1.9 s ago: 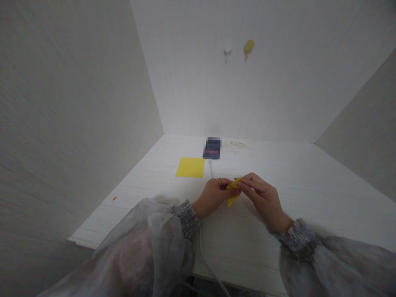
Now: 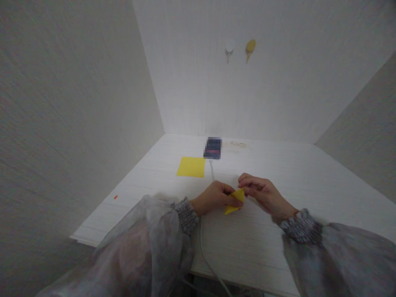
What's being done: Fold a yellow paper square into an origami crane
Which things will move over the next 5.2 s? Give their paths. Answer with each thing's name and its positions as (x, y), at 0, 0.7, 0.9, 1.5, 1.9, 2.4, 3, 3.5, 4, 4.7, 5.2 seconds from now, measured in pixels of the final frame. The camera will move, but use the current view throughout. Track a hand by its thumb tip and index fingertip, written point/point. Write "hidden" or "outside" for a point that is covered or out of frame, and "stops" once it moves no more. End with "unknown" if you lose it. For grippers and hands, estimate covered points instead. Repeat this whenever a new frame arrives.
folded yellow origami paper: (235, 200) (234, 199) (234, 196) (234, 193) (232, 194) (234, 195) (235, 195) (232, 187) (232, 182) (228, 177) (234, 188)
left hand: (243, 206)/(242, 202) (241, 204)/(239, 201) (240, 199)/(237, 197) (239, 196)/(237, 193) (239, 194)/(236, 193) (240, 194)/(240, 193) (242, 195)/(238, 192) (236, 185)/(229, 181) (235, 179)/(228, 177) (229, 174)/(224, 174) (237, 184)/(232, 181)
right hand: (244, 189)/(240, 187) (245, 182)/(241, 184) (241, 184)/(241, 187) (244, 178)/(242, 184) (237, 182)/(237, 187) (239, 182)/(237, 185) (242, 182)/(241, 188) (237, 187)/(235, 186) (231, 187)/(230, 198) (228, 203)/(229, 205) (240, 186)/(240, 184)

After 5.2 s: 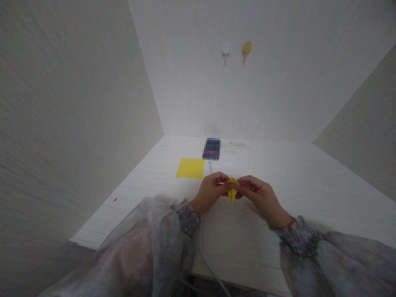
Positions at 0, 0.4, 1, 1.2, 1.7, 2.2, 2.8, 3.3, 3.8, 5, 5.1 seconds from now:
folded yellow origami paper: (233, 189) (237, 190) (234, 189) (235, 190) (233, 183) (230, 185) (227, 185) (232, 186) (232, 183) (237, 180) (236, 181)
left hand: (235, 185)/(230, 182) (233, 185)/(233, 183) (237, 189)/(227, 178) (234, 184)/(227, 178) (232, 179)/(223, 173) (231, 178)/(221, 173) (229, 177)/(218, 173) (233, 180)/(221, 176) (230, 177)/(221, 175) (236, 186)/(233, 178) (232, 179)/(232, 178)
right hand: (238, 187)/(238, 185) (242, 186)/(240, 184) (238, 183)/(237, 186) (237, 184)/(236, 187) (230, 188)/(231, 196) (229, 195)/(232, 200) (229, 196)/(233, 205) (230, 194)/(233, 202) (233, 192)/(234, 199) (244, 187)/(239, 182) (244, 187)/(240, 186)

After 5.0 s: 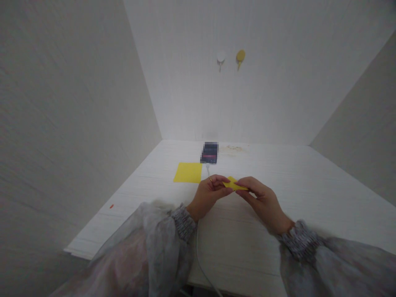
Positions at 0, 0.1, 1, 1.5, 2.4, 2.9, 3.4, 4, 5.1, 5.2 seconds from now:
folded yellow origami paper: (233, 184) (232, 185) (230, 192) (233, 191) (233, 199) (232, 203) (234, 202) (232, 200) (232, 197) (232, 196)
left hand: (232, 190)/(229, 182) (228, 183)/(228, 182) (231, 194)/(230, 184) (229, 191)/(229, 184) (232, 192)/(235, 191) (232, 191)/(238, 196) (235, 198)/(238, 196) (235, 200)/(238, 192) (234, 193)/(234, 187) (233, 190)/(231, 187)
right hand: (240, 191)/(235, 186) (240, 191)/(235, 190) (238, 191)/(233, 191) (241, 186)/(237, 191) (242, 201)/(234, 196) (245, 207)/(234, 206) (245, 204)/(236, 205) (241, 203)/(236, 202) (238, 191)/(234, 191) (237, 190)/(233, 190)

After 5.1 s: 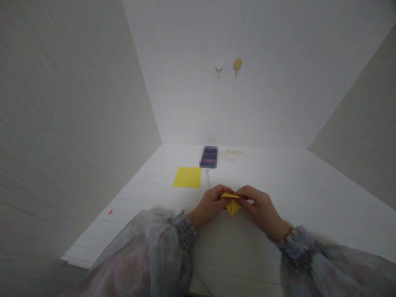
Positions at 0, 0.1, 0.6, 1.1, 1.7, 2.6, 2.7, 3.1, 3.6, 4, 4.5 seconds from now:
folded yellow origami paper: (232, 204) (232, 203) (231, 200) (231, 197) (231, 197) (233, 194) (235, 194) (235, 199) (234, 201) (236, 204) (237, 205)
left hand: (234, 199)/(234, 194) (232, 197)/(231, 193) (229, 193)/(224, 192) (228, 192)/(225, 191) (230, 192)/(225, 192) (224, 183)/(232, 189) (226, 185)/(232, 189) (231, 192)/(233, 191) (234, 196)/(233, 195) (235, 198)/(234, 198) (236, 201)/(237, 202)
right hand: (237, 197)/(234, 197) (236, 197)/(233, 197) (234, 194)/(231, 195) (234, 194)/(232, 197) (234, 195)/(231, 197) (237, 193)/(232, 194) (237, 193)/(232, 194) (235, 197)/(232, 198) (236, 195)/(237, 199) (239, 192)/(234, 193) (244, 189)/(236, 190)

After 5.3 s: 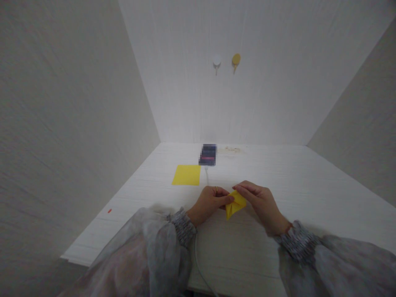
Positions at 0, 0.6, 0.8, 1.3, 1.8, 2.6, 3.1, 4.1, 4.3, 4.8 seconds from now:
folded yellow origami paper: (235, 203) (236, 203) (235, 202) (237, 201) (238, 202) (237, 201) (237, 202) (241, 195) stops
left hand: (235, 198)/(235, 199) (236, 198)/(235, 199) (235, 197)/(235, 199) (236, 199)/(231, 189) (235, 198)/(231, 188) (232, 195)/(227, 182) (235, 203)/(227, 183) (236, 200)/(231, 186) stops
right hand: (238, 188)/(234, 192) (239, 186)/(234, 190) (233, 192)/(233, 196) (235, 190)/(236, 195) (232, 193)/(233, 197) (232, 194)/(232, 195) (232, 194)/(231, 194) (239, 187)/(238, 190) stops

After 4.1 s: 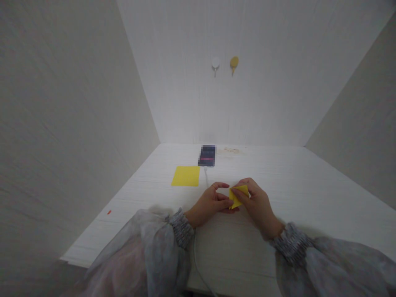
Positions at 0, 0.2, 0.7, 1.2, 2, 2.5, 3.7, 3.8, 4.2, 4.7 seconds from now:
folded yellow origami paper: (238, 196) (238, 196) (237, 196) (233, 198) (228, 194) (228, 195) (226, 198) (228, 203) (228, 206) (229, 210)
left hand: (233, 202)/(229, 188) (233, 202)/(229, 188) (235, 203)/(229, 189) (231, 194)/(229, 187) (227, 190)/(223, 192) (228, 191)/(225, 193) (233, 193)/(232, 193) (235, 199)/(234, 199) (237, 207)/(237, 204) (236, 211)/(237, 209)
right hand: (236, 189)/(235, 191) (236, 188)/(235, 191) (235, 188)/(234, 192) (232, 191)/(227, 190) (232, 191)/(230, 192) (231, 192)/(233, 197) (235, 189)/(230, 187) (233, 190)/(227, 188) (231, 192)/(228, 202) (232, 192)/(227, 196)

